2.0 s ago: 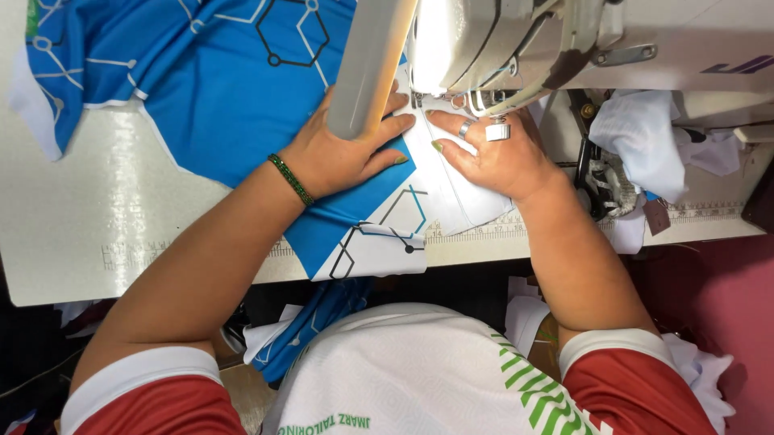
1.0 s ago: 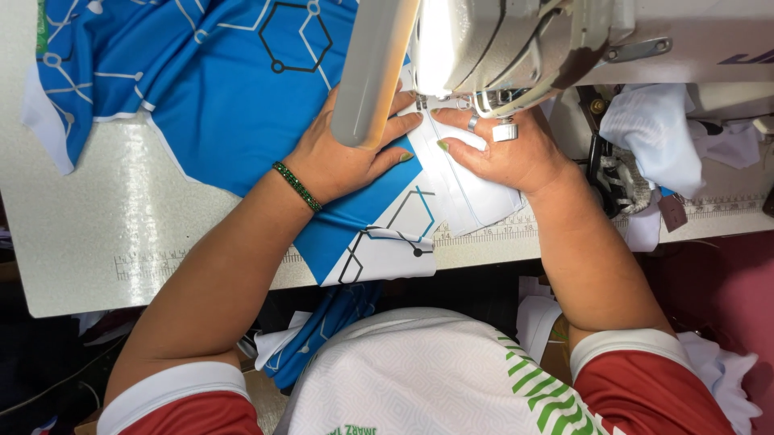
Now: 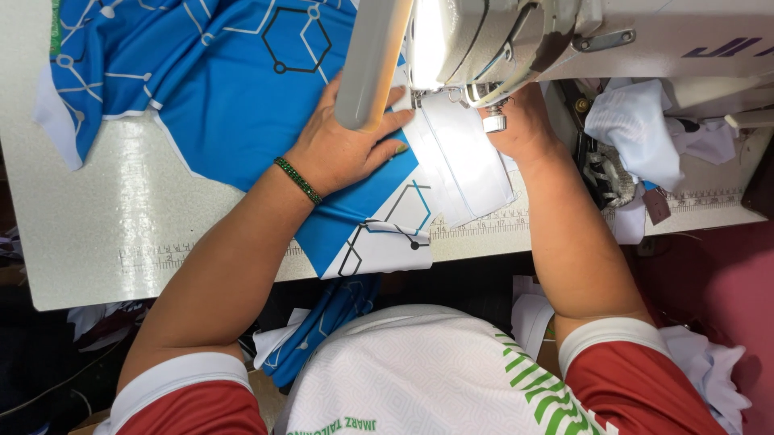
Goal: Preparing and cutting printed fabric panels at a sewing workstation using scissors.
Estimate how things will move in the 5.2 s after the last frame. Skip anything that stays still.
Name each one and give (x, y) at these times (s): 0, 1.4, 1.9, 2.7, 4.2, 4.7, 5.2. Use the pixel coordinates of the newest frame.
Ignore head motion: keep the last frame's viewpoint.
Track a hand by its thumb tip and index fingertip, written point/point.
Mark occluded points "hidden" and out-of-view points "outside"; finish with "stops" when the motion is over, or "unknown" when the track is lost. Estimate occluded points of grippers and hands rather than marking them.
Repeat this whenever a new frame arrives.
blue and white printed jersey panel: (269, 106) (313, 114) (301, 114) (284, 110) hidden (190, 93) (198, 144)
left hand: (400, 142)/(394, 94) (338, 156)/(306, 82) (407, 190)/(402, 139) (410, 148)/(396, 97) unknown
right hand: (483, 93)/(477, 80) (443, 195)/(431, 176) (442, 199)/(430, 180) (444, 164)/(426, 158) unknown

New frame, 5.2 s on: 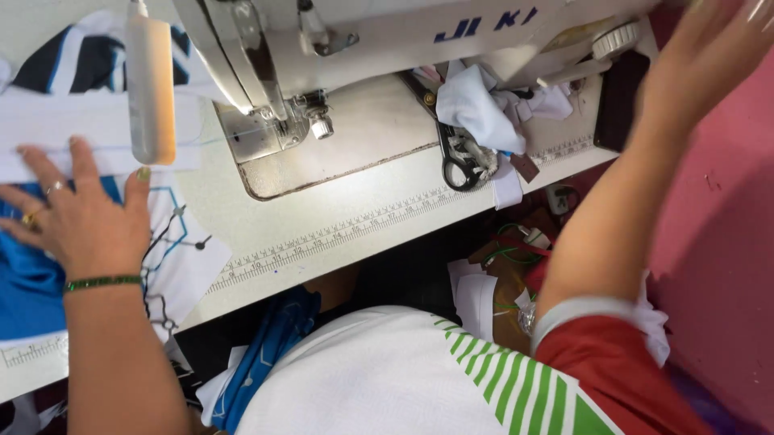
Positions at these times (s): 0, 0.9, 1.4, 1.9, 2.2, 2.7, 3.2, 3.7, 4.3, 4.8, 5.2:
blue and white printed jersey panel: (66, 199) (21, 190) (6, 203) (1, 209) (4, 220) (80, 224) (62, 210) (79, 222) (96, 196) (103, 192) (107, 211)
large black tailor's scissors: (445, 135) (457, 128) (463, 124) (320, 241) (269, 232) (451, 183) (455, 135) stops
pale blue-white cloth scrap: (478, 109) (380, 87) (363, 99) (363, 99) (363, 99) (363, 99) (363, 99) (363, 99) hidden hidden hidden
left hand: (135, 173)/(71, 139) (187, 109)/(130, 67) (141, 99)/(131, 95) (115, 101)/(106, 96) (118, 114)/(106, 104) (200, 163)/(195, 127) (93, 46)/(94, 55) (156, 154)/(116, 124) (189, 90)/(172, 45) (235, 198)/(219, 162) (248, 218)/(209, 163)
right hand: outside (407, 69)/(425, 39) (491, 183)/(480, 124) (381, 272)/(343, 259) (316, 249)/(322, 279) (483, 236)/(476, 197) (505, 172)/(475, 157) (326, 210)/(307, 189) (317, 171)/(309, 112) (290, 223)/(275, 180) (305, 235)/(295, 184)

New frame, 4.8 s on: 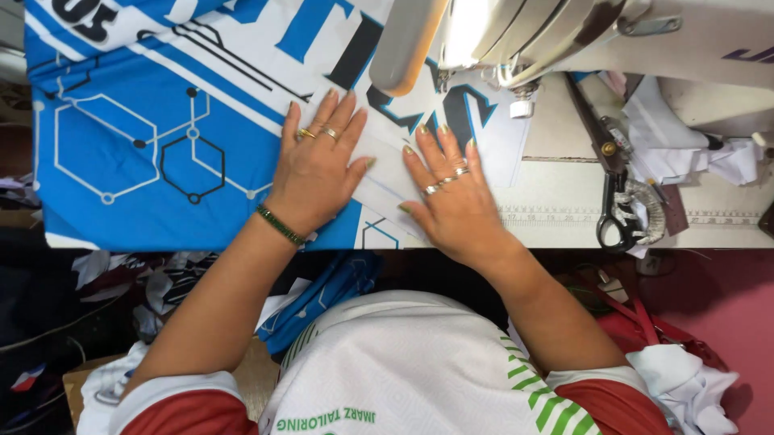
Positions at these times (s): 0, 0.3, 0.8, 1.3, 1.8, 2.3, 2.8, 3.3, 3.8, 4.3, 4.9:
blue and white printed jersey panel: (260, 103) (258, 122) (256, 131) (254, 132) (264, 147) (266, 155) (265, 157) (264, 157) (263, 155) (260, 158) (257, 159)
large black tailor's scissors: (611, 160) (611, 160) (614, 158) (701, 249) (525, 276) (518, 265) (505, 261) (495, 257) (485, 249) (473, 239) (463, 229)
left hand: (370, 151)/(368, 109) (379, 176)/(360, 107) (384, 208)/(361, 149) (405, 246)/(389, 199) (405, 247)/(394, 212) (406, 247)/(394, 212) (406, 247)/(393, 213) (403, 248)/(391, 213) (387, 229)/(377, 202) (356, 203)/(345, 185) (355, 204)/(344, 186)
right hand: (412, 194)/(413, 146) (420, 211)/(431, 157) (629, 237)/(639, 179) (723, 386)/(712, 281) (569, 348)/(532, 294) (544, 330)/(525, 277) (534, 328)/(515, 277) (521, 322)/(511, 277) (501, 313)/(503, 270) (484, 298)/(488, 256) (474, 287)/(479, 246)

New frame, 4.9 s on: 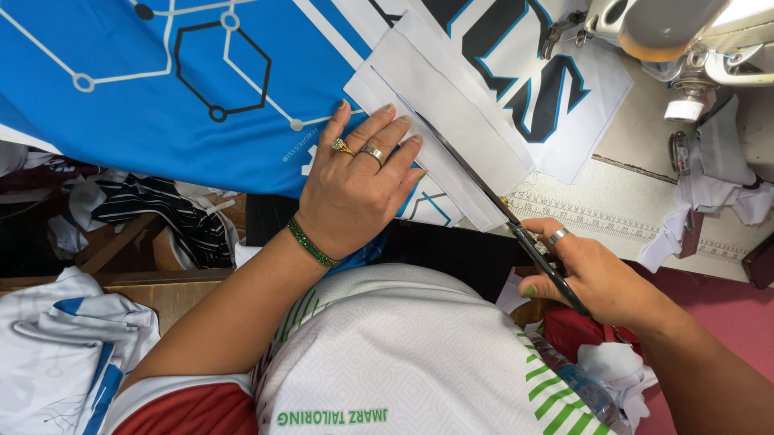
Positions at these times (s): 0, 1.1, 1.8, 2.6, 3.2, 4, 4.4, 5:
blue and white printed jersey panel: (314, 79) (302, 76) (292, 73) (285, 75) stops
large black tailor's scissors: (508, 215) (483, 182) (477, 166) (464, 152) (459, 150) (455, 146) (452, 143) (449, 140)
left hand: (420, 166)/(418, 142) (374, 122)/(392, 123) (370, 120)/(390, 116) (370, 122)/(389, 120) (368, 122)/(381, 118) stops
right hand: (522, 282)/(520, 236) (505, 258)/(497, 204) (493, 242)/(488, 185) (489, 232)/(476, 175) (490, 228)/(473, 178) (487, 225)/(469, 173) (485, 226)/(467, 185) (485, 218)/(463, 164)

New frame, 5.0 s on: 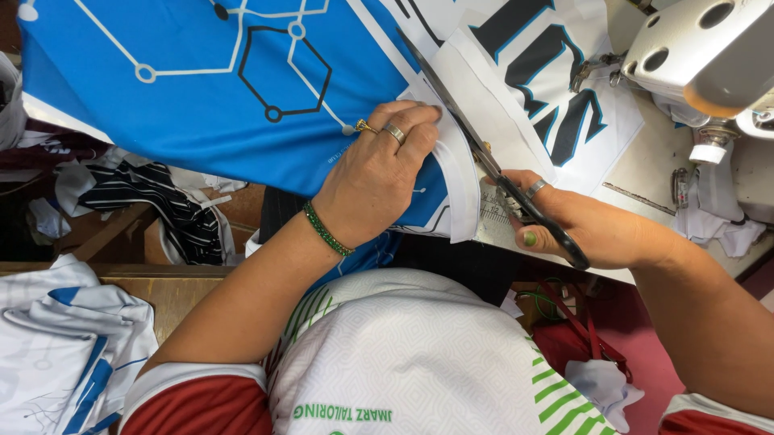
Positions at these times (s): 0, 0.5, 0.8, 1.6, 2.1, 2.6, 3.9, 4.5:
blue and white printed jersey panel: (347, 85) (380, 81) (396, 74) (396, 47) (392, 63) (400, 70) (389, 70) (396, 79)
large black tailor's scissors: (487, 160) (694, 233) (683, 206) (687, 193) stops
left hand: (423, 139)/(437, 132) (470, 166)/(482, 157) (488, 185)/(524, 169) outside (441, 33)/outside (514, 85)/(527, 37) (510, 126)/(544, 117) (492, 135)/(499, 140)
right hand: (521, 236)/(493, 182) (668, 300)/(701, 244) (647, 252)/(690, 214) (522, 162)/(584, 108) (529, 182)/(578, 110) (545, 194)/(575, 151) (550, 180)/(591, 143) (553, 185)/(554, 182)

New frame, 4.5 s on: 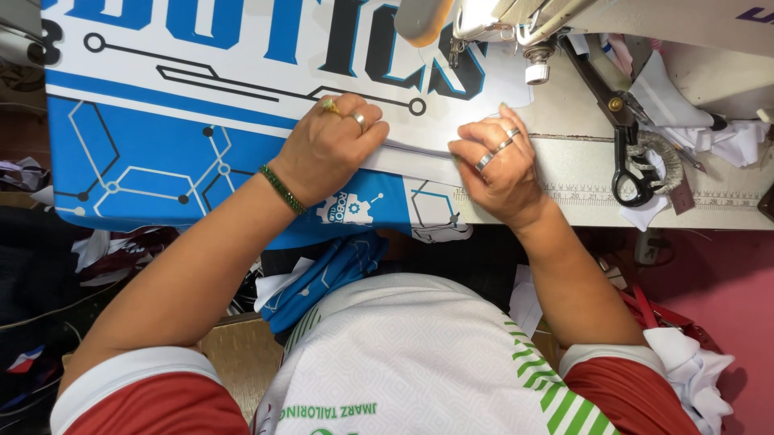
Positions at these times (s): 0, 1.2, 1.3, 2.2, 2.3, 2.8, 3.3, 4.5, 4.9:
blue and white printed jersey panel: (272, 109) (261, 108) (260, 107) (257, 109) (257, 107) (274, 108) (267, 108) (263, 122) (260, 116)
left hand: (378, 125)/(382, 127) (336, 119)/(327, 95) (337, 118)/(324, 95) (335, 110)/(327, 104) (336, 111)/(320, 102) (396, 180)/(378, 115) (395, 184)/(379, 117) (360, 115)/(350, 114) (361, 114)/(351, 115)
right hand: (453, 149)/(451, 147) (387, 182)/(379, 131) (386, 182)/(379, 131) (384, 181)/(377, 130) (384, 181)/(377, 130) (388, 187)/(388, 128) (384, 199)/(405, 133) (381, 124)/(373, 116) (455, 133)/(455, 132)

